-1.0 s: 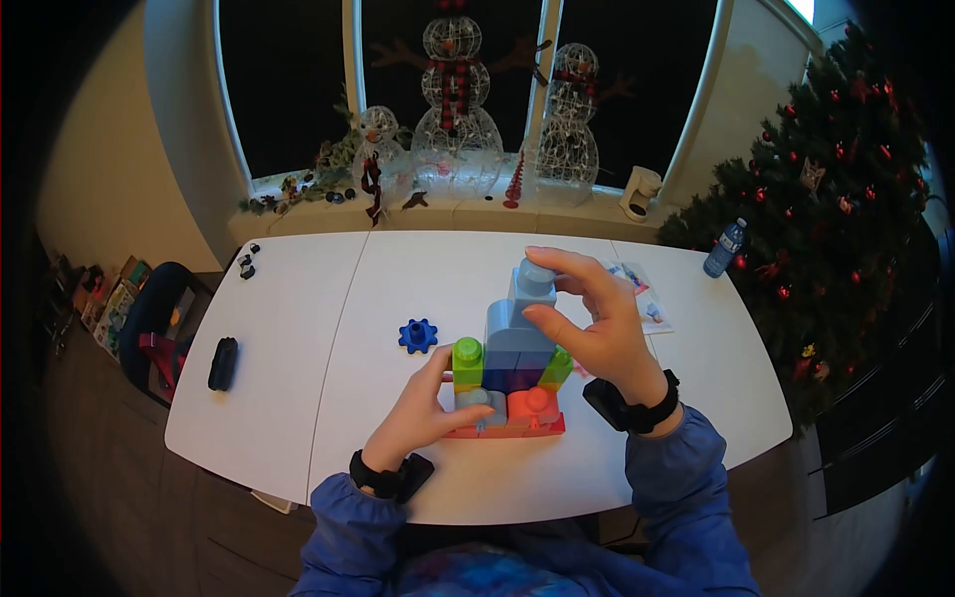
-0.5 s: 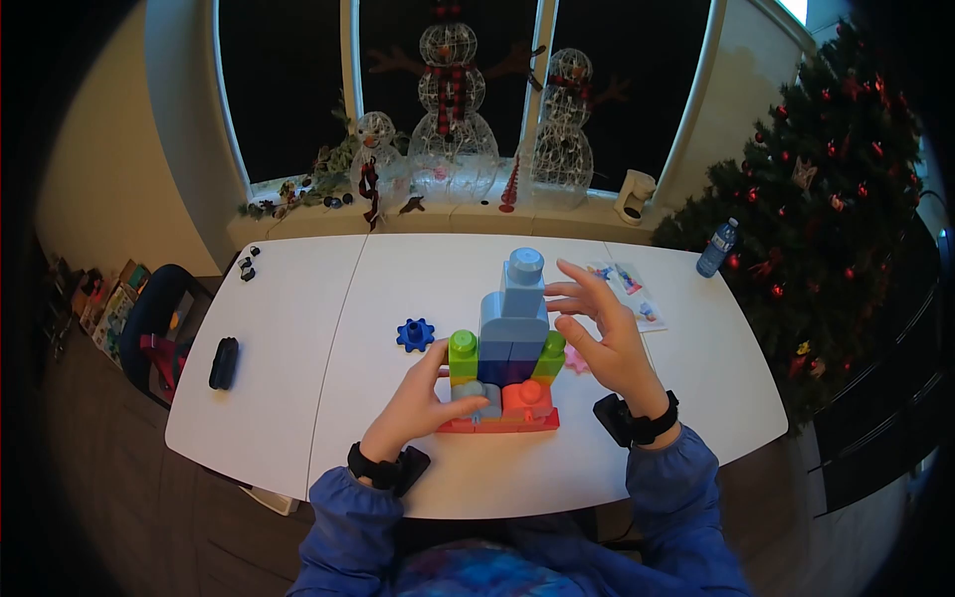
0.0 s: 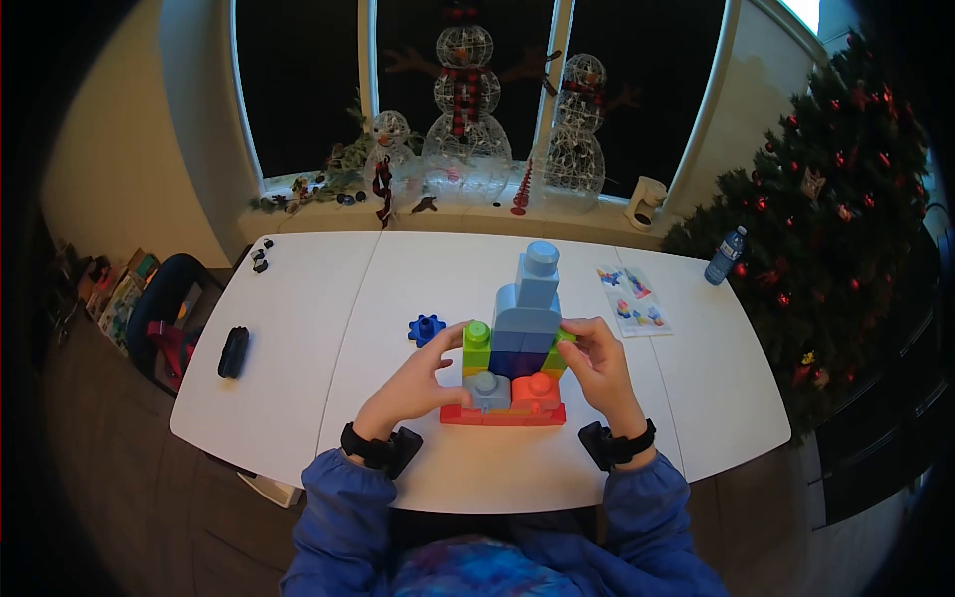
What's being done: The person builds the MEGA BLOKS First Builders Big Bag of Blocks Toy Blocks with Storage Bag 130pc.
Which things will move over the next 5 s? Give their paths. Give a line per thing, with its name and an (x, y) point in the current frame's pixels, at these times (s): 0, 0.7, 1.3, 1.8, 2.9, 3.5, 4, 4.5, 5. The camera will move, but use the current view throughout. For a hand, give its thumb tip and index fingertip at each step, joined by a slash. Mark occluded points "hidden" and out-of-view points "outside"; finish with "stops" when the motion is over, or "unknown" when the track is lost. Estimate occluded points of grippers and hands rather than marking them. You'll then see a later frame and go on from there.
dark blue gear piece: (427, 328) (430, 319) (474, 420) (485, 415) (486, 407) stops
pink gear piece: hidden hidden hidden hidden (586, 356) (558, 420) (535, 413) (530, 406) (538, 407)
left hand: (479, 392)/(470, 327) (427, 335)/(417, 315) (474, 446)/(460, 413) (488, 442)/(470, 384) (486, 386)/(488, 319) (498, 382)/(514, 340) (498, 382)/(514, 344) (499, 380)/(512, 343) (483, 422)/(466, 320)

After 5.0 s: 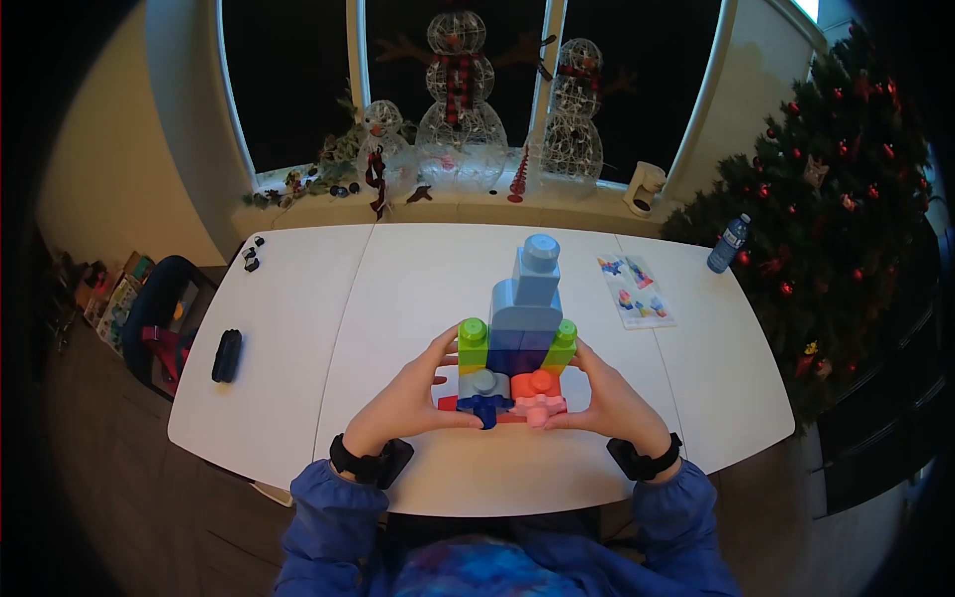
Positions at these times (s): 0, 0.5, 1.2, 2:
multicolored block tower: (516, 346) (514, 304) stops
dark blue gear piece: (483, 407) (484, 355) stops
pink gear piece: (539, 409) (534, 358) stops
left hand: (481, 427)/(460, 319) (482, 376)/(464, 281) (159, 446)/(123, 435) (138, 474)/(108, 468)
right hand: (544, 422)/(562, 326) (535, 375)/(547, 296) (837, 440)/(852, 425) (852, 468)/(862, 458)

